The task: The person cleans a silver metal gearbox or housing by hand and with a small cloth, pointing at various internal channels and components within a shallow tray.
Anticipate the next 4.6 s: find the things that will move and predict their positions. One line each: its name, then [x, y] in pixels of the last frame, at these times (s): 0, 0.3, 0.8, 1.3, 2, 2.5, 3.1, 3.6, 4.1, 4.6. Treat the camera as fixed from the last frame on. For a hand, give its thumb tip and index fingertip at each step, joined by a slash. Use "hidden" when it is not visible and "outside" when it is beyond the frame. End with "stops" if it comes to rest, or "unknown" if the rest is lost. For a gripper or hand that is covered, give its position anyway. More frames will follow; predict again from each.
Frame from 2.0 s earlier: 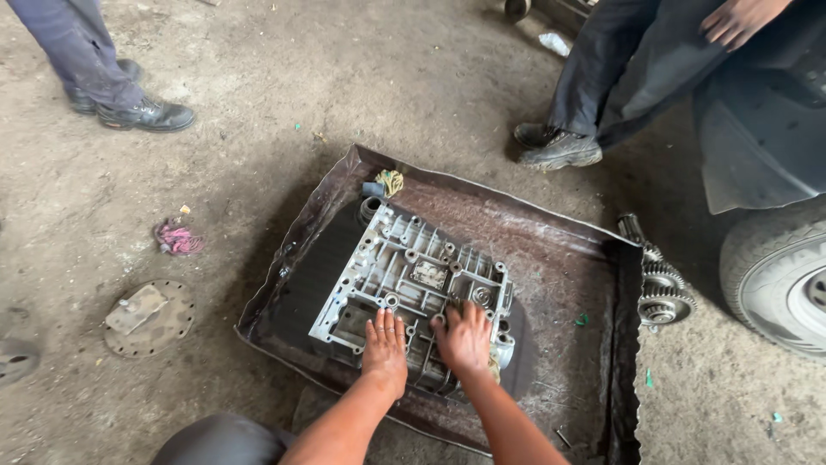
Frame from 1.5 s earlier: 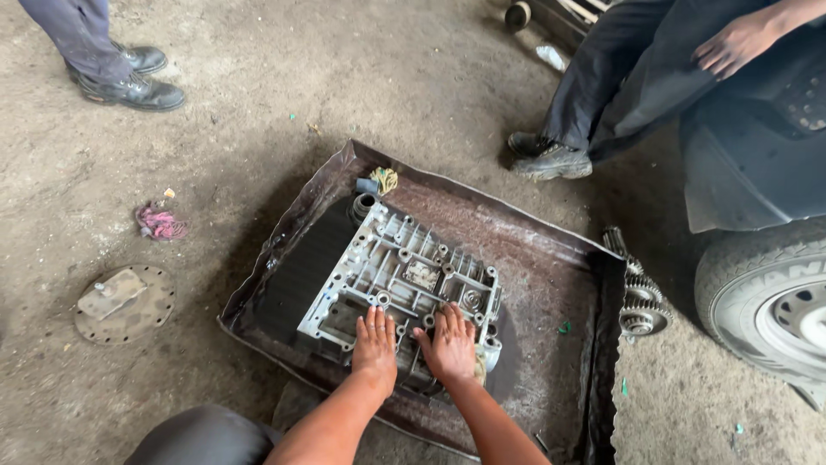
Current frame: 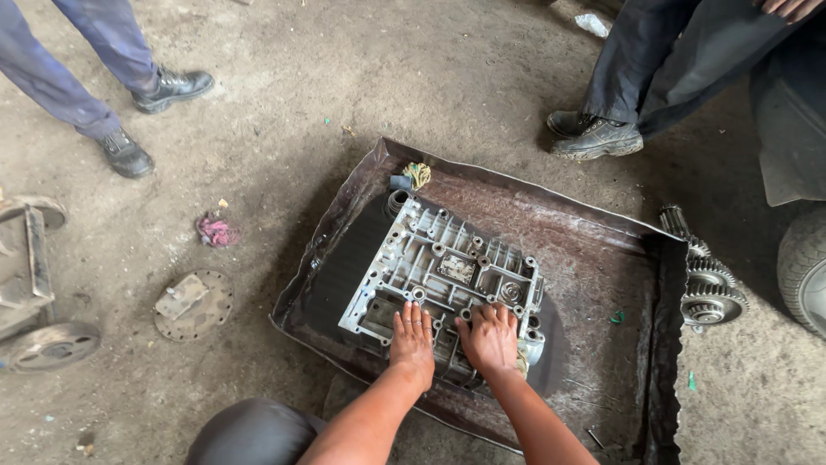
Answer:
small dirty olive-green cloth: [521, 363] [524, 358] [503, 377] [507, 366] [507, 363] [504, 374] [509, 372] [496, 352] [526, 352] [521, 314]
left hand: [419, 363]/[424, 310] [420, 363]/[425, 309] [420, 363]/[426, 308] [419, 365]/[426, 307] [422, 362]/[427, 307] [426, 356]/[428, 305] [426, 355]/[427, 310] [429, 345]/[429, 305] [429, 345]/[428, 306] [424, 355]/[426, 306]
right hand: [459, 322]/[473, 313] [479, 317]/[473, 305] [492, 317]/[492, 313] [493, 310]/[481, 305] [491, 301]/[487, 298] [483, 308]/[481, 307] [493, 317]/[485, 312] [505, 349]/[505, 352] [544, 326]/[539, 322] [497, 324]/[516, 312]

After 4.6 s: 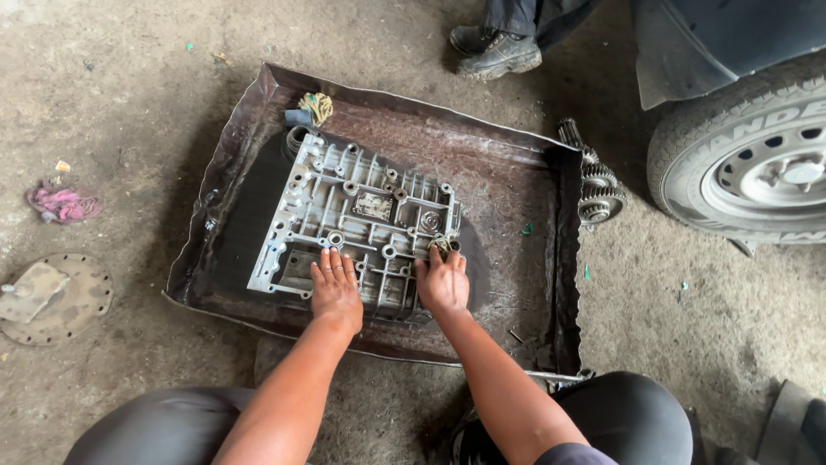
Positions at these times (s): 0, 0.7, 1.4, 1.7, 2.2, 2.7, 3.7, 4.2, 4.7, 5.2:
small dirty olive-green cloth: [440, 248] [446, 246] [446, 248] [446, 250] [445, 251] [444, 250] [446, 248] [440, 245] [451, 281] [449, 241]
right hand: [418, 261]/[435, 247] [422, 266]/[439, 256] [413, 261]/[445, 246] [413, 267]/[445, 251] [432, 266]/[438, 262] [430, 265]/[440, 260] [445, 262]/[438, 249] [443, 258]/[439, 256] stops

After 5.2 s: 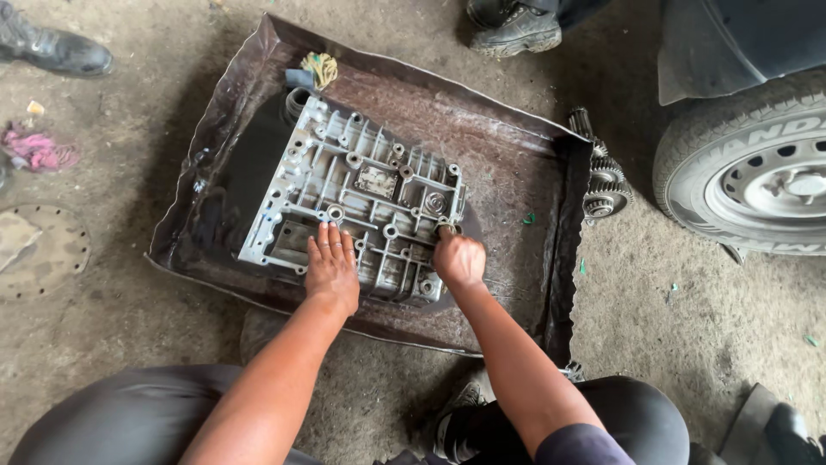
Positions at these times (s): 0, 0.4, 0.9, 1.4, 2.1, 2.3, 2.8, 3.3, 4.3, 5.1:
small dirty olive-green cloth: [447, 231] [435, 229] [430, 228] [445, 283] [444, 285] [446, 237] [433, 230] [440, 229] [443, 237] [422, 233]
right hand: [441, 243]/[442, 240] [428, 237]/[434, 238] [421, 234]/[421, 220] [439, 227]/[428, 226] [427, 221]/[417, 226] [407, 236]/[421, 222] [412, 231]/[407, 234] [419, 238]/[426, 230] [418, 229]/[406, 235] [417, 246]/[415, 232]

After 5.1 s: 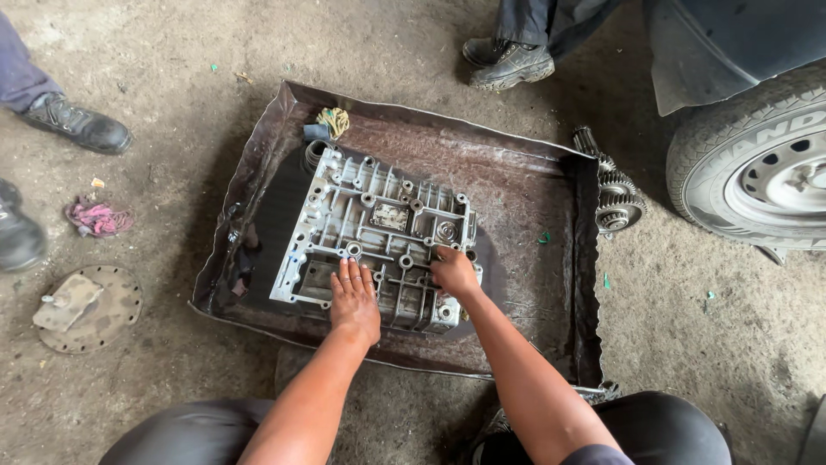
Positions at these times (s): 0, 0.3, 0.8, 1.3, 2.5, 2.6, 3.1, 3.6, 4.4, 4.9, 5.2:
small dirty olive-green cloth: [439, 254] [442, 252] [421, 244] [424, 243] [457, 253] [474, 269] [471, 323] [478, 317] [481, 306] [488, 308] [481, 327]
left hand: [363, 313]/[361, 263] [366, 314]/[362, 264] [366, 316]/[362, 267] [369, 308]/[364, 263] [371, 309]/[366, 259] [371, 307]/[366, 258] [395, 316]/[372, 264] [379, 278]/[360, 255] [378, 279]/[366, 258] [378, 280]/[364, 257] [381, 279]/[359, 245]
right hand: [435, 268]/[432, 254] [446, 278]/[431, 251] [423, 264]/[410, 240] [417, 270]/[415, 246] [460, 259]/[458, 252] [481, 262]/[478, 260] [481, 330]/[481, 330] [461, 336]/[473, 309] [467, 331]/[474, 331] [485, 320]/[493, 317] [485, 321]/[483, 316]

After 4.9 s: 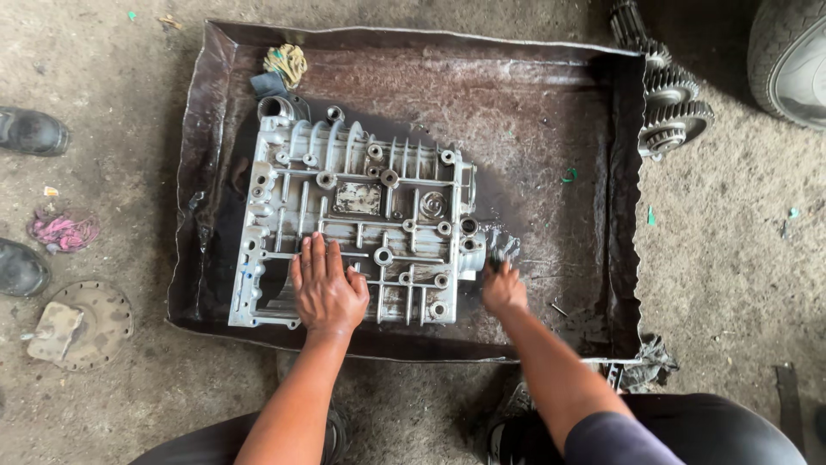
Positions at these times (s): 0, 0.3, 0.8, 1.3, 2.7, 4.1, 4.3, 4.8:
small dirty olive-green cloth: [498, 258] [490, 280] [423, 238] [406, 218] [387, 330] [387, 277] [388, 293] [380, 299]
left hand: [349, 268]/[329, 241] [352, 267]/[318, 230] [350, 243]/[327, 212] [340, 243]/[324, 218] [354, 241]/[328, 216] [355, 242]/[333, 216] [355, 242]/[333, 216] [352, 243]/[329, 211]
right hand: [494, 275]/[504, 268] [495, 274]/[493, 266] [436, 248]/[434, 213] [332, 219]/[331, 213] [392, 340]/[391, 339] [389, 299]/[385, 278] [392, 311]/[389, 305] [386, 322]/[380, 311]

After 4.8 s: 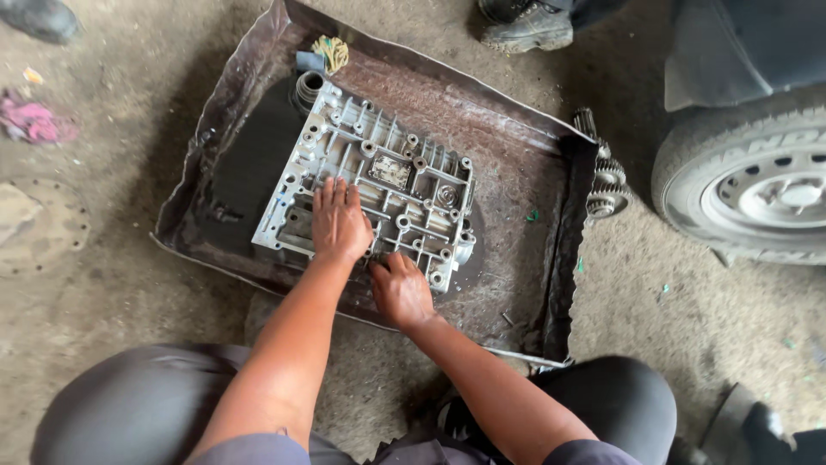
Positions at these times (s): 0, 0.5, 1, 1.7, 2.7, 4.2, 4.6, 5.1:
small dirty olive-green cloth: [377, 262] [377, 279] [381, 298] [383, 297] [399, 284] [396, 258] [392, 259] [390, 247]
left hand: [362, 214]/[351, 183] [377, 271]/[367, 269] [374, 318]/[372, 300] [379, 273]/[378, 263] [391, 292]/[398, 268] [374, 305]/[379, 300] [370, 318]/[375, 304] [367, 312]/[374, 298]
right hand: [377, 283]/[374, 272] [385, 291]/[386, 278] [391, 306]/[393, 303] [399, 292]/[400, 292] [394, 298]/[404, 268] [385, 301]/[408, 262] [371, 315]/[402, 265] [381, 299]/[399, 270]

